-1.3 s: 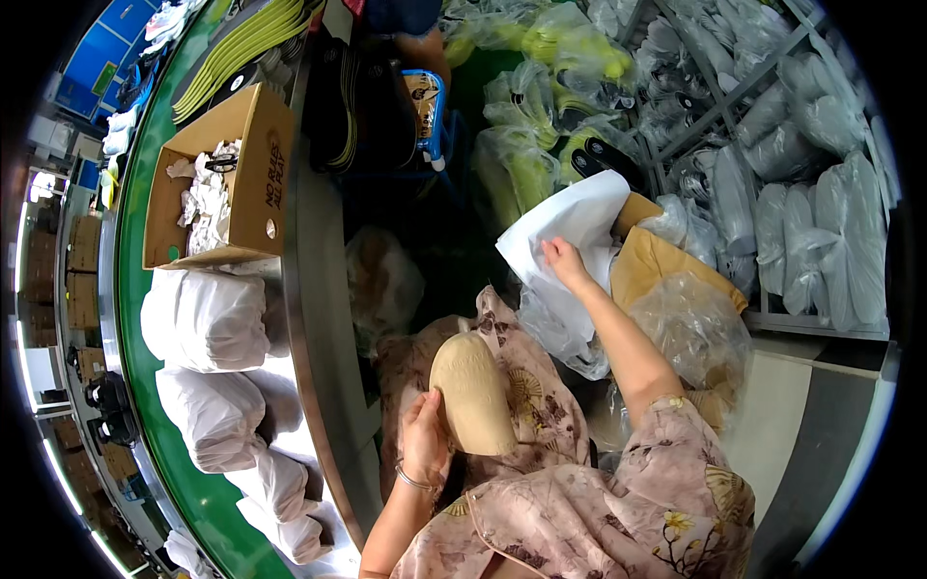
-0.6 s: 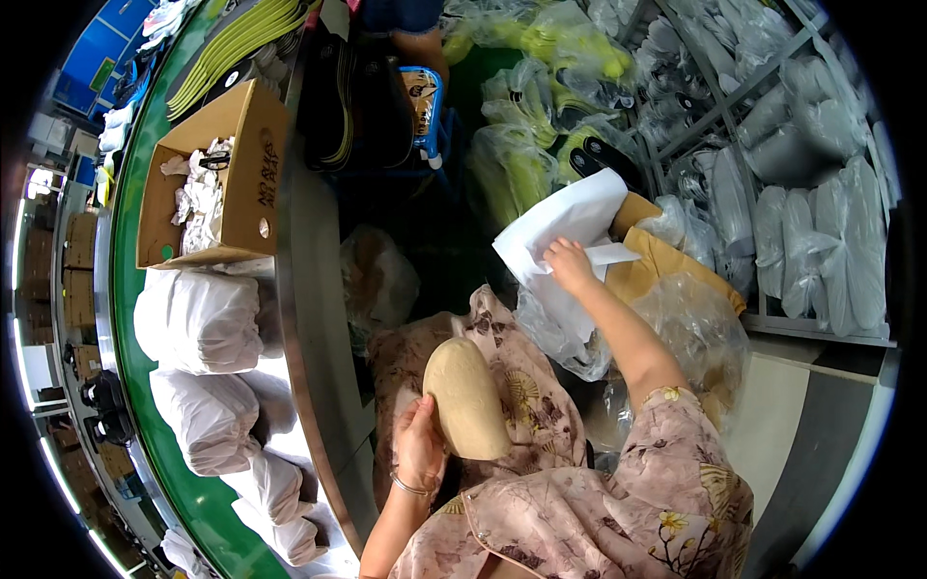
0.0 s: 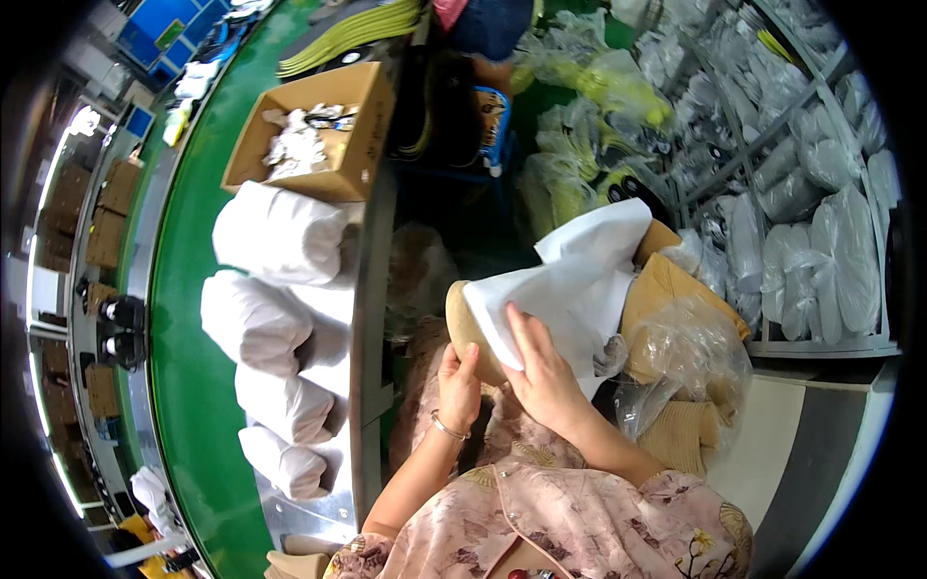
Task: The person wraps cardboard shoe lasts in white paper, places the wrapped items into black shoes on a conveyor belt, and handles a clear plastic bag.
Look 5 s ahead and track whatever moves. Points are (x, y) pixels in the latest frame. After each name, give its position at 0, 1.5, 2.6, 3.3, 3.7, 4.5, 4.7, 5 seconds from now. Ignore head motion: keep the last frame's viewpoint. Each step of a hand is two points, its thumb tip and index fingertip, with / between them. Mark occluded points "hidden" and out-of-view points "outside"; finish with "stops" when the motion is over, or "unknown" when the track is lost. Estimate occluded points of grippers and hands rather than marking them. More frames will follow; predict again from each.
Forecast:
white wrapping paper sheet: (543, 307) (403, 354) (365, 345) (362, 285) (372, 304) (361, 370) (368, 365) (365, 362)
left hand: (473, 348)/(474, 337) (399, 402)/(395, 383) (396, 400)/(386, 359) (372, 358)/(363, 312) (399, 392)/(372, 352) (322, 414)/(371, 343) (310, 405)/(371, 338) (316, 395)/(377, 336)
right hand: (507, 363)/(521, 307) (406, 378)/(372, 340) (388, 384)/(364, 286) (372, 329)/(395, 251) (388, 339)/(408, 259) (414, 348)/(392, 339) (422, 346)/(409, 345) (416, 348)/(396, 336)

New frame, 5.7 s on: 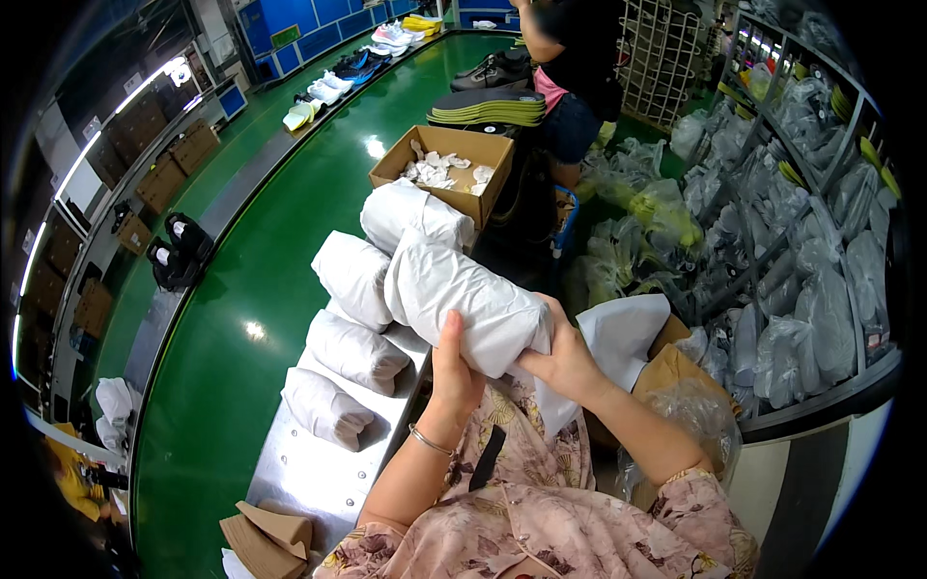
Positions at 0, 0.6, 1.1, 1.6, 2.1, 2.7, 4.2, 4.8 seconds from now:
white wrapping paper sheet: (463, 301) (452, 308) (438, 310) (425, 323) (388, 370) (327, 393) (310, 430) (310, 430)
left hand: (449, 313)/(476, 296) (420, 322)/(459, 295) (419, 334)/(471, 299) (444, 363)/(449, 327) (339, 401)/(288, 379) (266, 355)/(286, 356) outside outside
right hand: (512, 356)/(526, 301) (505, 337)/(516, 323) (546, 312)/(496, 298) (538, 330)/(524, 298) (434, 423)/(448, 376) (340, 438)/(357, 376) (372, 413)/(361, 390) (376, 406)/(367, 392)

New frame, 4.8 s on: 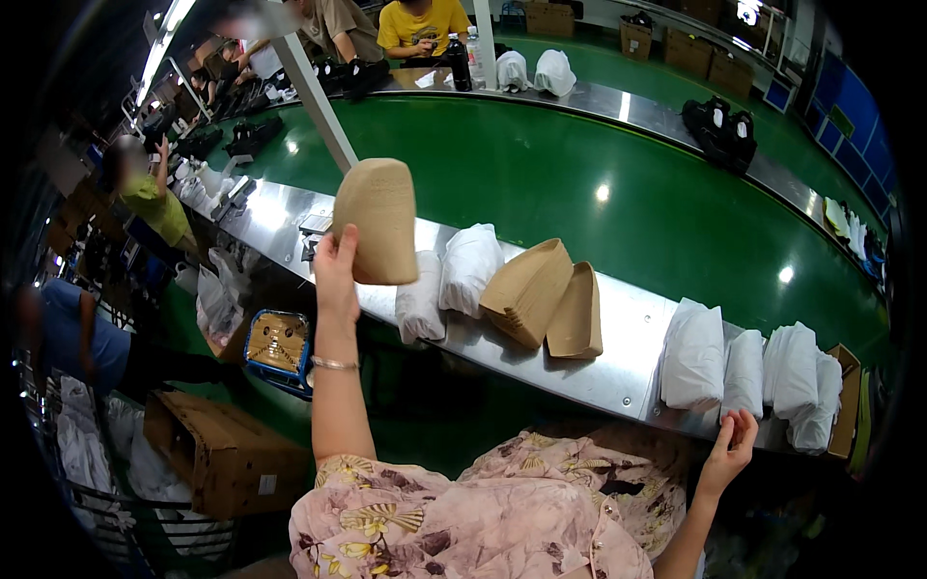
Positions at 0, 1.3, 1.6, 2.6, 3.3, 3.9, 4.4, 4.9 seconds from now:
small stack of cardboard shoe inserts: (377, 220) (630, 370) (632, 378) (346, 269) (383, 257) (406, 265) hidden hidden
thin stack of cardboard shoe inserts: (577, 314) (577, 314) (577, 314) (577, 314) (590, 304) (643, 342) hidden hidden
left hand: (354, 229)/(358, 227) (603, 363)/(625, 366) (608, 367)/(629, 373) (342, 277)/(348, 274) (356, 241)/(374, 252) (373, 216)/(364, 202) (678, 364)/(693, 349) (725, 564)/(741, 559)
right hand: (731, 421)/(738, 410) (596, 437)/(673, 384) (597, 439)/(675, 391) (572, 368)/(595, 309) (548, 351)/(583, 307) (722, 392)/(761, 381) (699, 386)/(723, 380) outside

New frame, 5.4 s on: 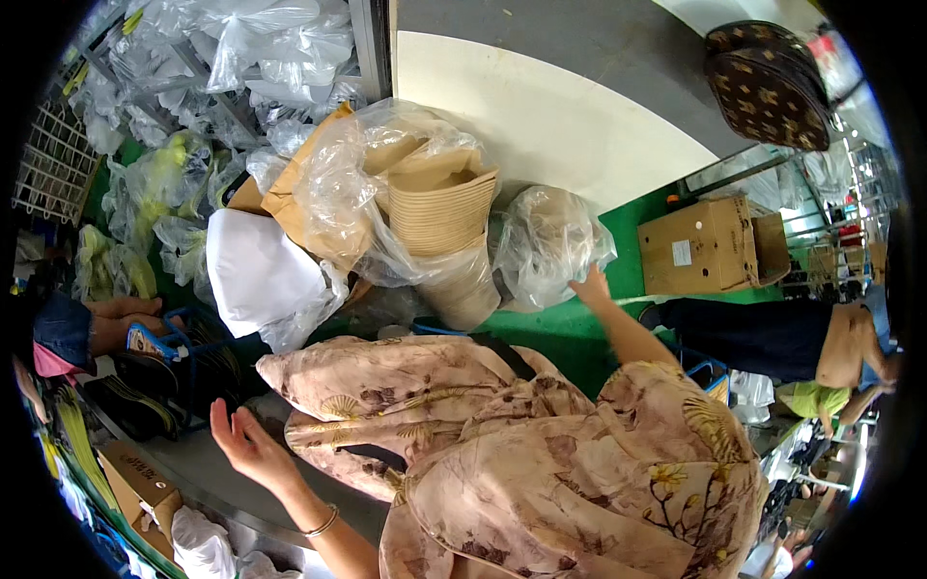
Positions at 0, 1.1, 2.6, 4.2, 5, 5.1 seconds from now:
clear plastic bag: (550, 246) (559, 234) (589, 230) (589, 230) hidden hidden
tan cardboard shoe insert: hidden hidden hidden (302, 376) outside outside
left hand: (239, 414)/(218, 403) (507, 221)/(506, 223) (530, 301)/(521, 277) (252, 381)/(269, 360) (328, 577)/(315, 551) outside/(328, 572)
right hand: (572, 280)/(595, 266) (615, 170)/(607, 176) (592, 227)/(587, 213) (419, 305)/(365, 282) (338, 496)/(308, 464) (337, 526)/(306, 491)

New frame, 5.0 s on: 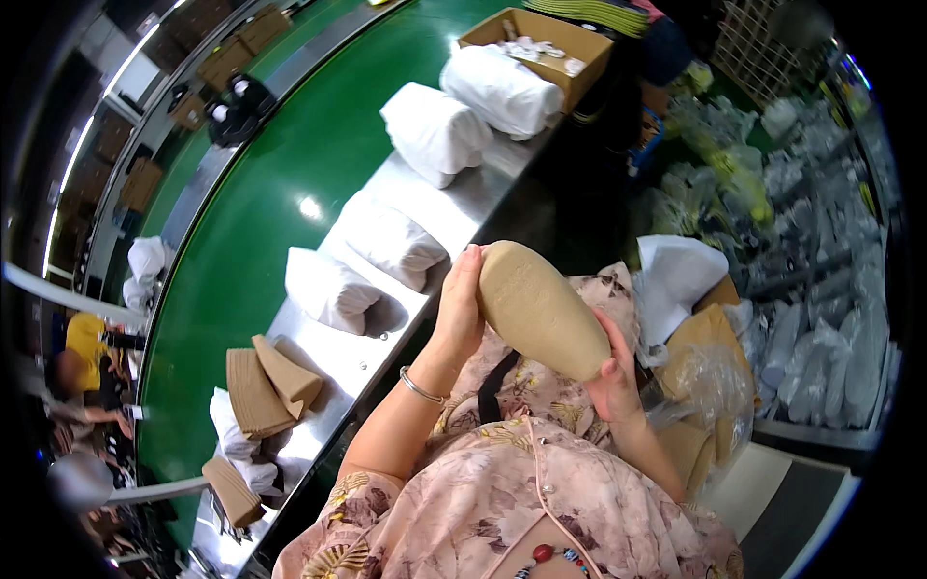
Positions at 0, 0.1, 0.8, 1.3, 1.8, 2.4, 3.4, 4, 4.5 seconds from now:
white wrapping paper sheet: (330, 288) (330, 288) (342, 251) (364, 250) stops
thin stack of cardboard shoe inserts: (288, 376) (288, 376) (288, 376) (265, 362) (285, 378) stops
clear plastic bag: hidden hidden hidden hidden hidden (583, 557) (570, 539) (581, 526) (626, 564)
tan cardboard shoe insert: (542, 310) (514, 302) (420, 224) (312, 329) (309, 336) stops
thick stack of cardboard shoe inserts: hidden hidden hidden hidden hidden (579, 530) (579, 530) (573, 542) (654, 528)
left hand: (469, 247)/(498, 250) (448, 254)/(462, 243) (408, 258)/(366, 239) (303, 372)/(285, 355) (423, 330)/(418, 300) (652, 379)/(671, 372) (624, 340)/(635, 324) (624, 360)/(640, 349) (629, 392)/(640, 379)
right hand: (616, 367)/(593, 311) (604, 358)/(578, 299) (566, 260)/(516, 231) (352, 326)/(374, 316) (528, 334)/(529, 318) (559, 565)/(561, 563) (576, 520)/(575, 519) (584, 540)/(583, 538) (660, 543)/(663, 530)

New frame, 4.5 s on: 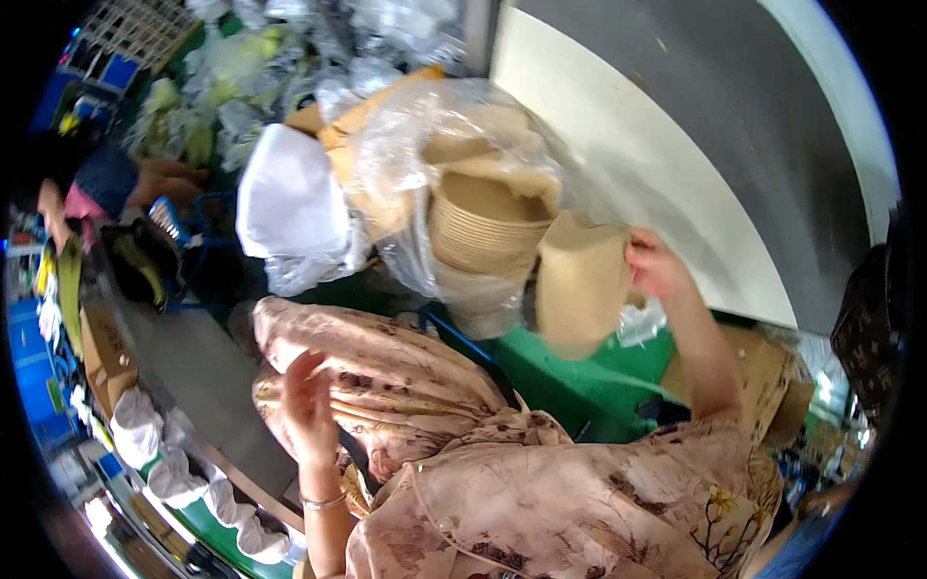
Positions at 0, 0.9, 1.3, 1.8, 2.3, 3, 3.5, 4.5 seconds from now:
paper-wrapped shoe insert: (229, 504) (229, 504) (218, 509) (242, 551) (233, 540) stops
thick stack of cardboard shoe inserts: (582, 282) (210, 467) (173, 429) (200, 482) (223, 509) (227, 507) (228, 498) (211, 502)
tan cardboard shoe insert: hidden hidden hidden hidden hidden hidden outside (246, 437)
left hand: (322, 376)/(313, 352) (210, 529)/(205, 483) (234, 485)/(222, 487) (222, 530)/(224, 529) (224, 516)/(225, 506) (219, 511)/(224, 503) outside (240, 464)/(247, 460)
right hand: (622, 257)/(603, 244) (216, 444)/(192, 379) (156, 418)/(169, 401) (186, 481)/(191, 454) (215, 512)/(193, 501) (219, 502)/(206, 497) (218, 506)/(202, 504) (270, 246)/(272, 242)

